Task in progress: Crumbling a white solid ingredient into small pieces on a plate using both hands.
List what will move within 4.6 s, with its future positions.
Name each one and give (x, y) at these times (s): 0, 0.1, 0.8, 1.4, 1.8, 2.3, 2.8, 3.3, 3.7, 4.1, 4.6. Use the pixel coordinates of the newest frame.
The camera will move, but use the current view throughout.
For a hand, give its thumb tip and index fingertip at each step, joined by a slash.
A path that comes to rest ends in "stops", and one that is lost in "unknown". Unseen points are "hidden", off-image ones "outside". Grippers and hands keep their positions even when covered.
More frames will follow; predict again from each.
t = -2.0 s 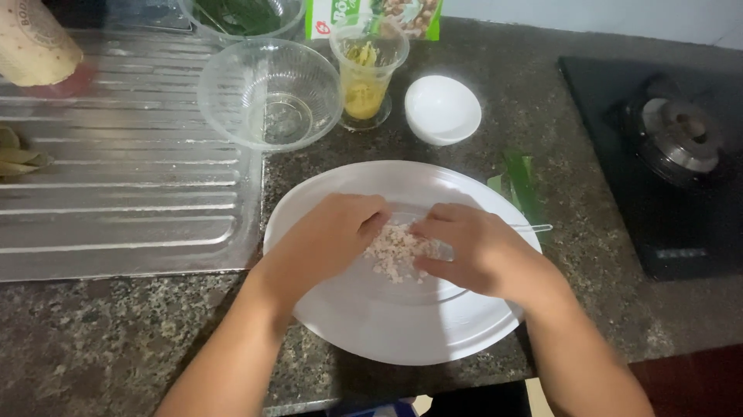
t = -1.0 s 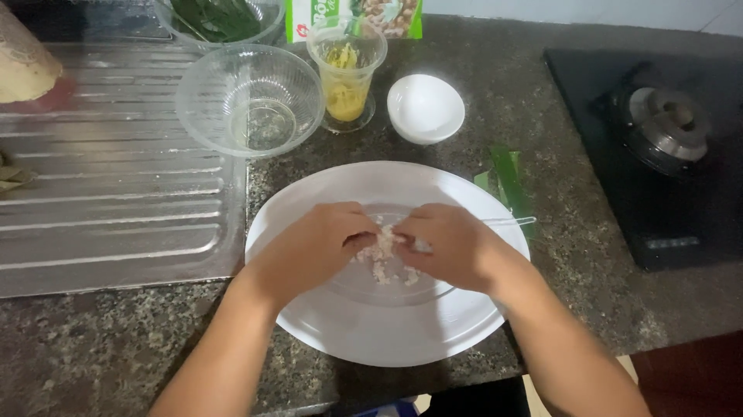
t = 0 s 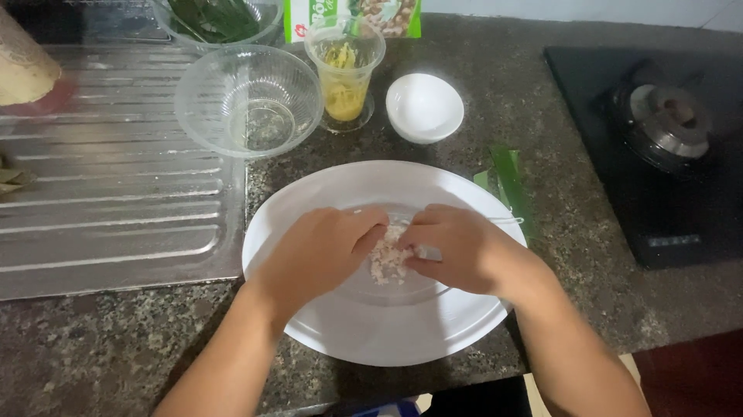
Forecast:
left hand: (377, 232)/(383, 224) (376, 230)/(383, 224) (370, 235)/(380, 234) (372, 233)/(384, 226) (378, 239)/(387, 235) (393, 255)/(383, 236) (375, 232)/(372, 239) (368, 230)/(367, 242) (384, 240)/(378, 232) (378, 255)/(373, 237) (367, 242)/(368, 245)
right hand: (406, 259)/(402, 250) (405, 256)/(401, 248) (456, 240)/(432, 221) (411, 246)/(408, 239) (401, 244)/(399, 240) (390, 232)/(389, 232) (399, 232)/(394, 230) (411, 261)/(402, 266) (405, 268)/(397, 265) (410, 251)/(400, 251) (403, 242)/(399, 238)

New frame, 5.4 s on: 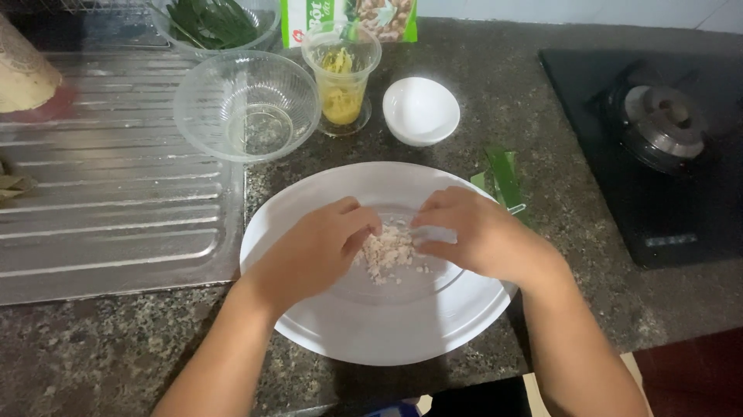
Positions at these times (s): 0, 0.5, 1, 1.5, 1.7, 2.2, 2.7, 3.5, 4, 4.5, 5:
left hand: (362, 231)/(381, 226) (389, 266)/(386, 234) (370, 248)/(376, 243) (365, 230)/(375, 234) (370, 232)/(378, 236) (375, 231)/(369, 242) (395, 257)/(386, 239) (376, 235)/(379, 237) (381, 233)/(387, 239) (382, 234)/(393, 234) (377, 234)/(377, 236)
right hand: (417, 240)/(405, 223) (419, 248)/(417, 246) (416, 239)/(402, 236) (420, 261)/(411, 248) (417, 267)/(410, 265) (420, 238)/(411, 244) (431, 243)/(414, 229) (417, 262)/(409, 256) (407, 240)/(397, 236) (397, 239)/(397, 232) (409, 227)/(401, 225)

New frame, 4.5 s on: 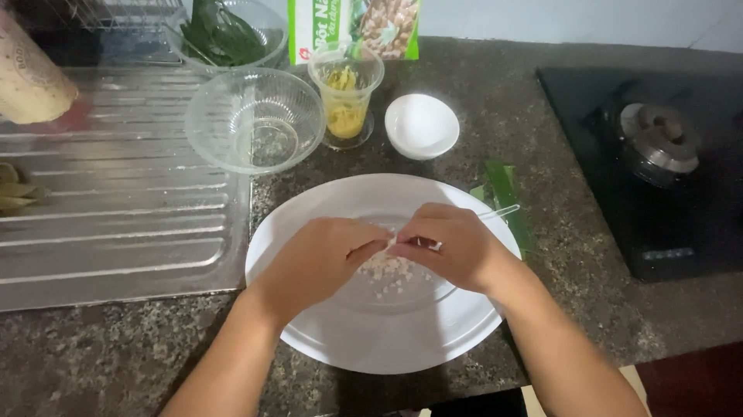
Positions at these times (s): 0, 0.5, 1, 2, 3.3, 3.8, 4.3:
left hand: (384, 244)/(395, 245) (378, 244)/(379, 246) (377, 247)/(382, 250) (347, 255)/(343, 262) (375, 249)/(375, 254) (376, 254)/(373, 253) (372, 244)/(373, 247)
right hand: (398, 250)/(399, 243) (410, 238)/(402, 236) (407, 238)/(398, 240) (404, 238)/(398, 240) (403, 251)/(400, 252) (396, 249)/(399, 252) (393, 242)/(399, 253)

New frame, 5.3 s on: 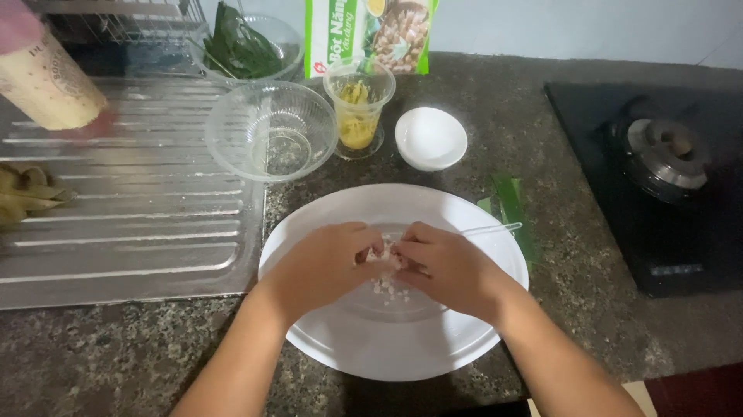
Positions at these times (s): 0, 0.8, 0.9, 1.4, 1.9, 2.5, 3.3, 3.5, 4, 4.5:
white crumbly ingredient: (387, 265) (389, 271) (385, 271) (396, 272) (391, 274) (389, 253) (391, 228) (382, 230) (391, 254) (389, 250)
left hand: (402, 266)/(382, 256) (380, 257)/(378, 261) (382, 251)/(381, 255) (384, 275)/(384, 261) (387, 261)/(376, 267) (385, 255)/(379, 249) (372, 224)/(379, 219) (372, 221)/(375, 224) (393, 232)/(388, 209) (432, 268)/(449, 287)
right hand: (394, 275)/(402, 265) (407, 258)/(401, 259) (405, 265)/(408, 263) (404, 272)/(401, 268) (400, 264)/(404, 270) (415, 264)/(406, 253) (412, 248)/(407, 238) (396, 248)/(387, 237) (413, 293)/(391, 258) (413, 263)/(385, 260)

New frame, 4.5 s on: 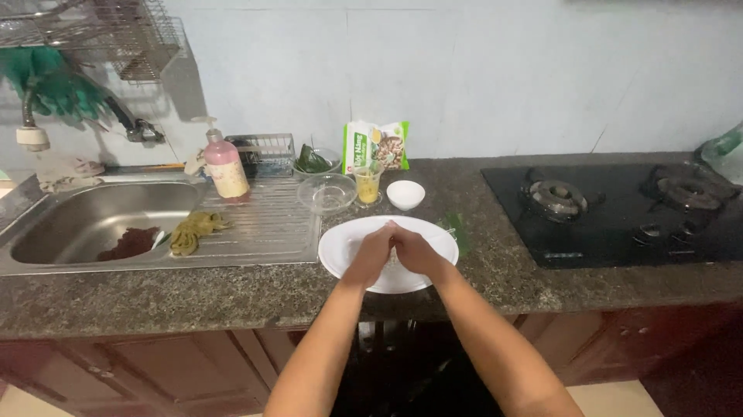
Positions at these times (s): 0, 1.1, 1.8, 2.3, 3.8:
clear plastic spoon: (439, 235) (433, 233) (416, 278) (412, 260) (421, 254)
left hand: (397, 227)/(408, 239) (375, 279)/(379, 247) (412, 260)/(394, 243) (395, 252)/(385, 242) (409, 266)/(394, 249)
right hand: (395, 240)/(381, 238) (439, 246)/(433, 241) (421, 286)/(430, 290) (416, 259)/(421, 269) (427, 259)/(425, 268)

